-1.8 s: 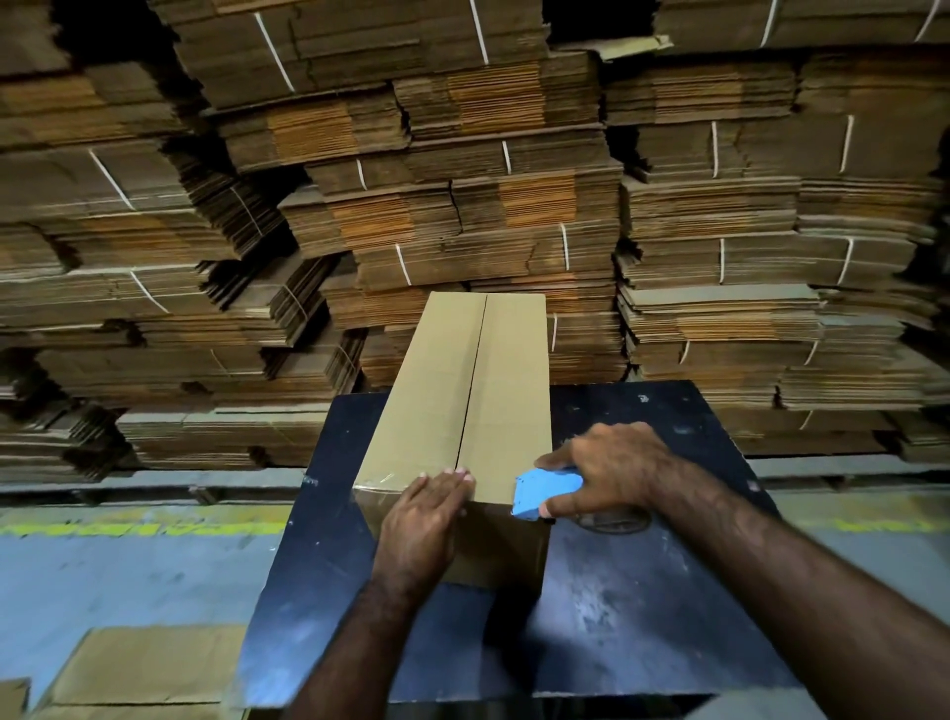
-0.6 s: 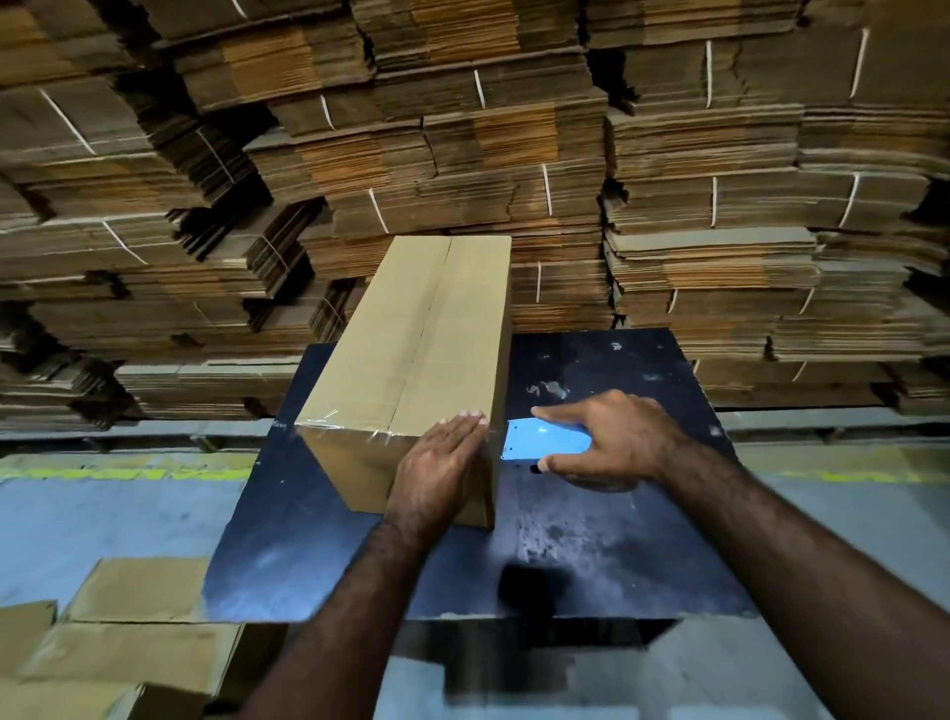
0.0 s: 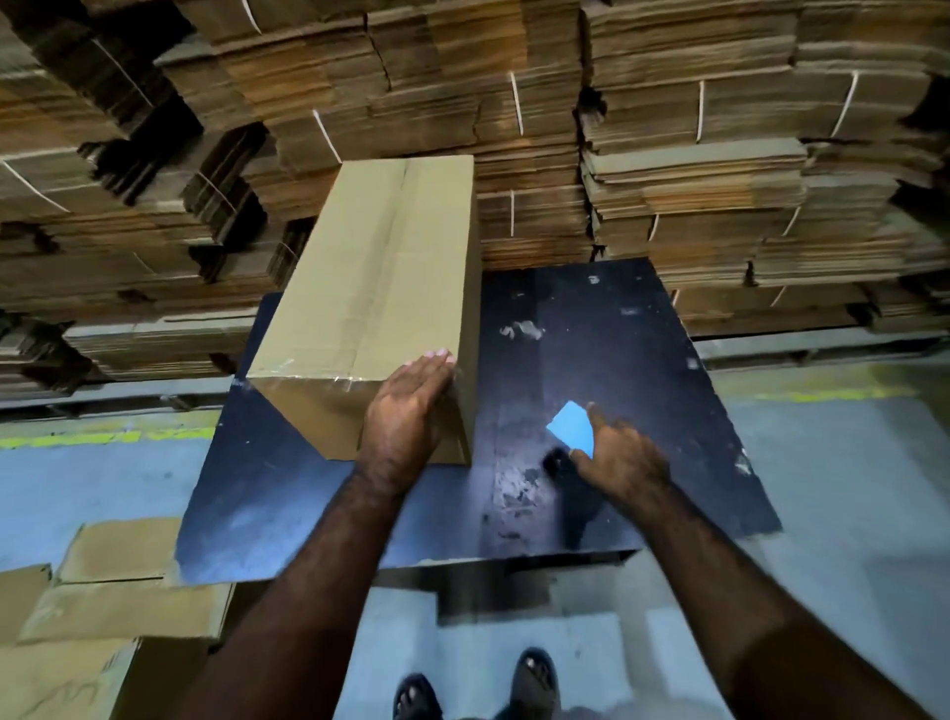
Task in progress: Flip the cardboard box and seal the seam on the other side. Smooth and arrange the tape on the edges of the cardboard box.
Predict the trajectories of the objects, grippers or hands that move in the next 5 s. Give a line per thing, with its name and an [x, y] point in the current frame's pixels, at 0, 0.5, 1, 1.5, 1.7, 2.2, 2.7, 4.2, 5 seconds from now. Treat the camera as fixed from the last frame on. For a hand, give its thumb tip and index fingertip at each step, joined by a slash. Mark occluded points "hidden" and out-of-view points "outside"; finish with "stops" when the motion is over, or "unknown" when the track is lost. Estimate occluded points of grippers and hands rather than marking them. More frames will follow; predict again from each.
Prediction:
blue tape gun: [583, 438] [620, 442] stops
left hand: [426, 404]/[447, 363] [427, 394]/[448, 355] [242, 396]/[246, 367] [260, 373]/[269, 334] [269, 382]/[267, 332] [222, 350]/[261, 339] [181, 322]/[269, 334] [169, 353]/[270, 356] [267, 406]/[267, 352]
right hand: [573, 450]/[593, 406] [597, 469]/[608, 426] [361, 321]/[360, 306] [284, 371]/[317, 346] [292, 383]/[327, 349] [261, 372]/[292, 341] [254, 376]/[279, 334] [233, 395]/[287, 349] [307, 414]/[304, 356]

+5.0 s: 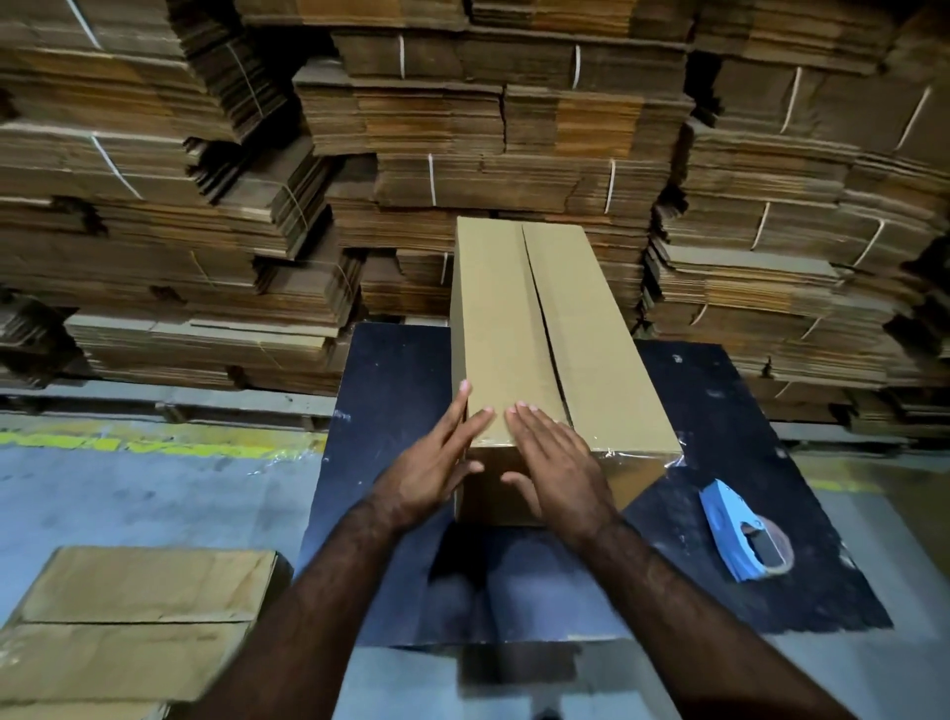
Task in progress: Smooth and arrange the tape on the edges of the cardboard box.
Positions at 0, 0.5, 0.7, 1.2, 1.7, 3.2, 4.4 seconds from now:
left hand: [484, 461]/[487, 405] [491, 457]/[500, 410] [530, 447]/[531, 419] [562, 438]/[555, 425] [596, 440]/[590, 414] [663, 441]/[664, 407] [668, 454]/[654, 411]
right hand: [508, 473]/[516, 413] [525, 466]/[537, 415] [561, 438]/[565, 407] [605, 431]/[596, 424] [633, 441]/[621, 414] [686, 438]/[671, 448] [720, 418]/[691, 411]

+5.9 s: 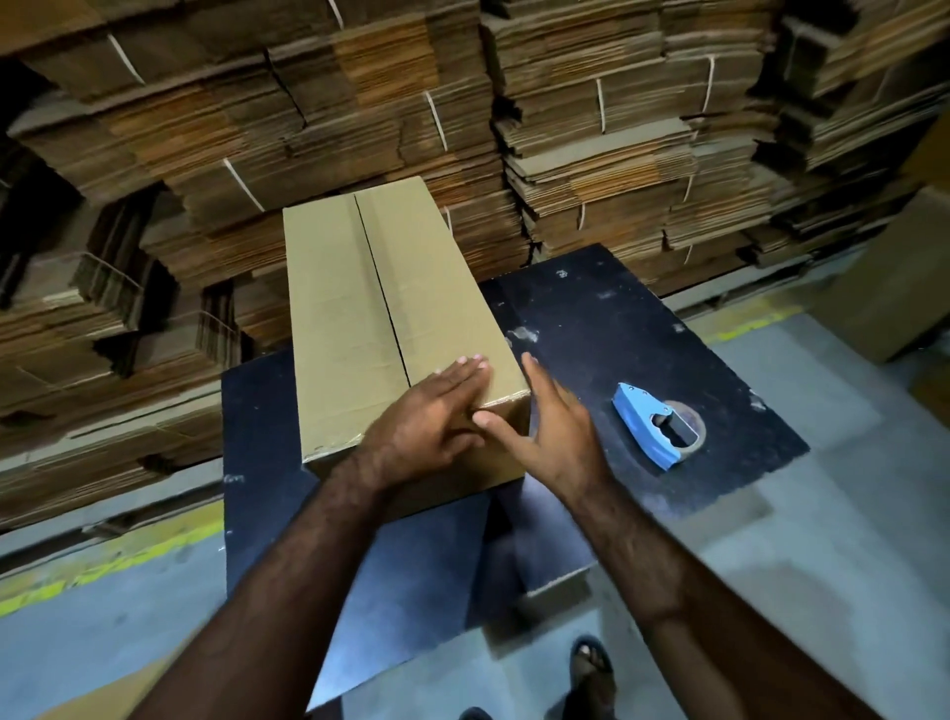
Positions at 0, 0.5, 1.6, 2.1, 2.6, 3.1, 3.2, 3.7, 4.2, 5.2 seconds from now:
long brown cardboard box: [398, 344] [398, 344] [398, 344] [398, 344] [399, 357] [427, 414] [430, 421] [407, 412] [434, 368] [441, 342]
left hand: [480, 435]/[483, 368] [457, 421]/[469, 382] [458, 415]/[471, 379] [455, 422]/[466, 376] [341, 375]/[299, 359] [316, 399]/[293, 408] [320, 402]/[296, 404] [350, 330]/[309, 337] [393, 330]/[367, 302] [351, 290]/[307, 290]
right hand: [480, 413]/[527, 355] [510, 403]/[505, 355] [567, 347]/[510, 351] [505, 338]/[483, 365] [477, 350]/[489, 324] [497, 336]/[527, 340] [489, 341]/[514, 339] [479, 355]/[503, 364] [435, 324]/[450, 331] [415, 258]/[427, 232]

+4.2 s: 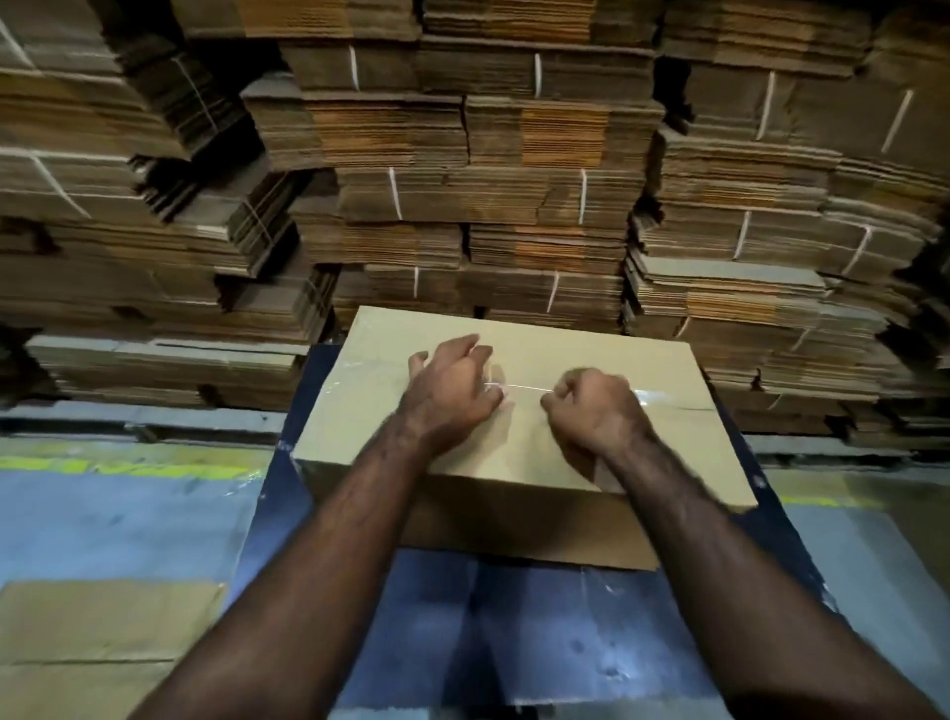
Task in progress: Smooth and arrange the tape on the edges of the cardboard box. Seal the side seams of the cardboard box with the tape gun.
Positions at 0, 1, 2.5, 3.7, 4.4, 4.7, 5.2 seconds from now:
long brown cardboard box: [520, 430] [529, 403] [512, 438] stops
blue tape gun: [718, 571] [718, 571] [718, 571] [766, 553] outside [704, 689] [667, 560]
left hand: [505, 385]/[488, 348] [476, 330]/[434, 314] [632, 557]/[581, 485] [687, 508]/[672, 494] [723, 685]/outside [830, 717]/outside [671, 568]/[650, 560]
right hand: [547, 396]/[558, 407] [537, 320]/[554, 299] [706, 534]/[712, 511] [891, 632]/[833, 547] outside outside outside/[733, 593]

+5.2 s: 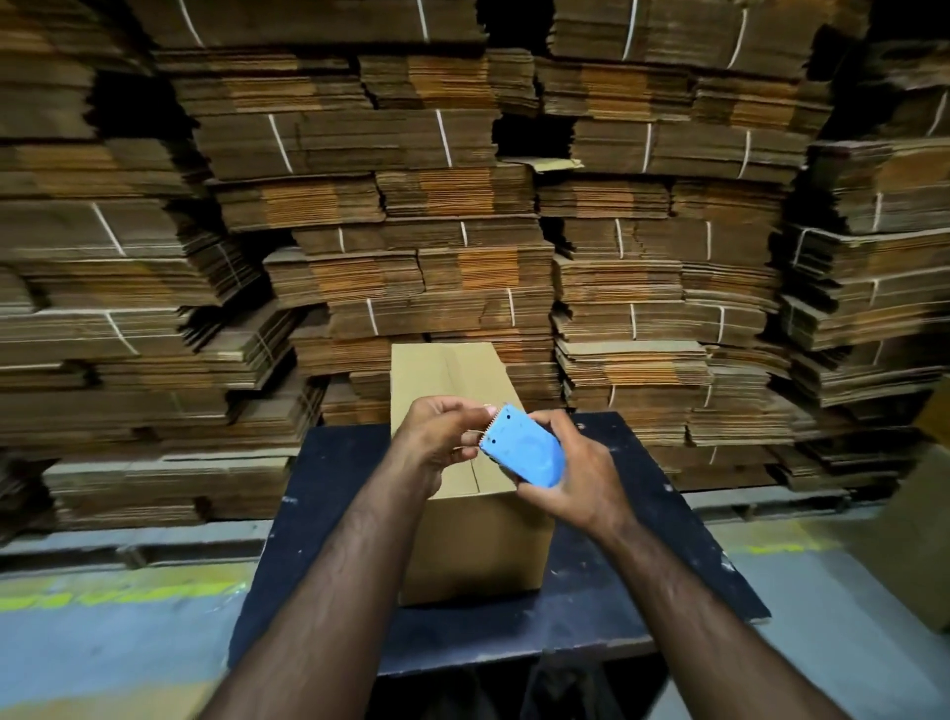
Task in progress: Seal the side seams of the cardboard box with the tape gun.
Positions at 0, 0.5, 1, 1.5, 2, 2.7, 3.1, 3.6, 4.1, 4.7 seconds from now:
blue tape gun: [527, 451] [545, 420] [550, 431] [550, 410] [527, 412] [497, 455] [470, 460] [426, 460] [412, 456] [398, 462]
left hand: [496, 409]/[493, 416] [463, 405]/[463, 412] [443, 439]/[442, 441] [441, 402]/[439, 411] [429, 395]/[423, 405] [389, 487]/[392, 490] [379, 488]/[379, 493] [357, 486]/[360, 491] [343, 484]/[343, 486] [343, 484]/[346, 487]
right hand: [514, 492]/[529, 423] [535, 445]/[521, 398] [538, 457]/[507, 413] [531, 440]/[511, 394] [507, 445]/[487, 396] [478, 486]/[451, 444] [452, 491]/[437, 453] [412, 492]/[410, 459] [410, 487]/[398, 446] [394, 491]/[390, 451]

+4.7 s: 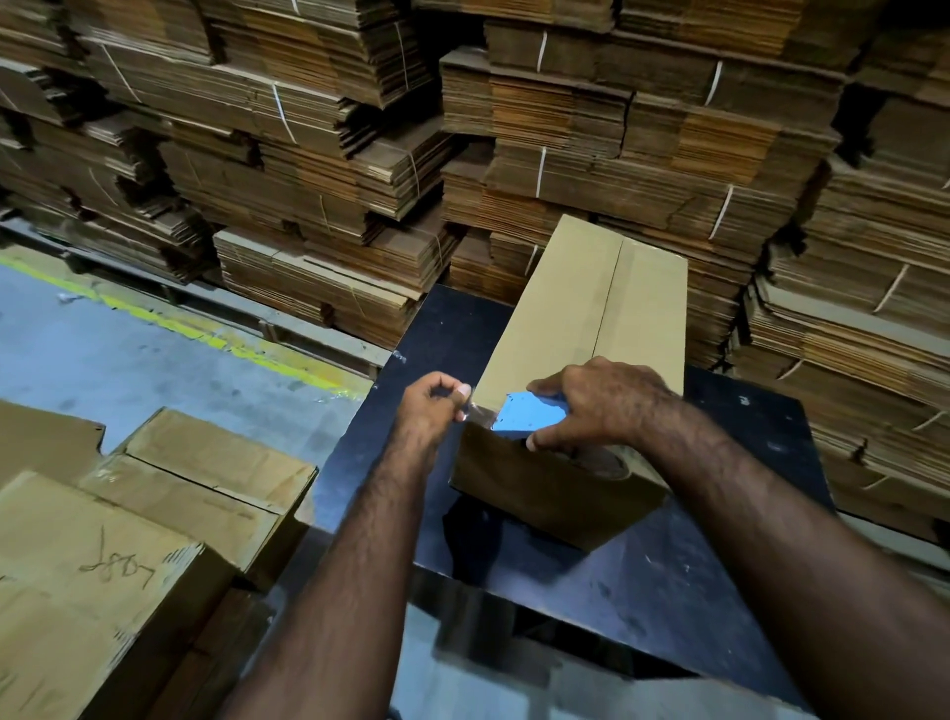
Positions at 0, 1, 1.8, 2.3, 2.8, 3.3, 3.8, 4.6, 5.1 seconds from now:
blue tape gun: [549, 423] [552, 423] [596, 429] [650, 447] [647, 449] [706, 472] [756, 492] [785, 515] [727, 502]
left hand: [463, 391]/[465, 394] [476, 433]/[491, 389] [501, 426]/[519, 385] [482, 425]/[516, 390] [535, 451]/[567, 414] [536, 451]/[566, 408] [578, 472]/[615, 429] [642, 490]/[662, 448] [617, 485]/[656, 449]
right hand: [525, 441]/[531, 380] [528, 438]/[533, 377] [574, 437]/[572, 383] [630, 453]/[625, 394] [625, 457]/[621, 401] [685, 481]/[672, 423] [736, 499]/[718, 436] [775, 525]/[755, 456] [714, 519]/[715, 469]

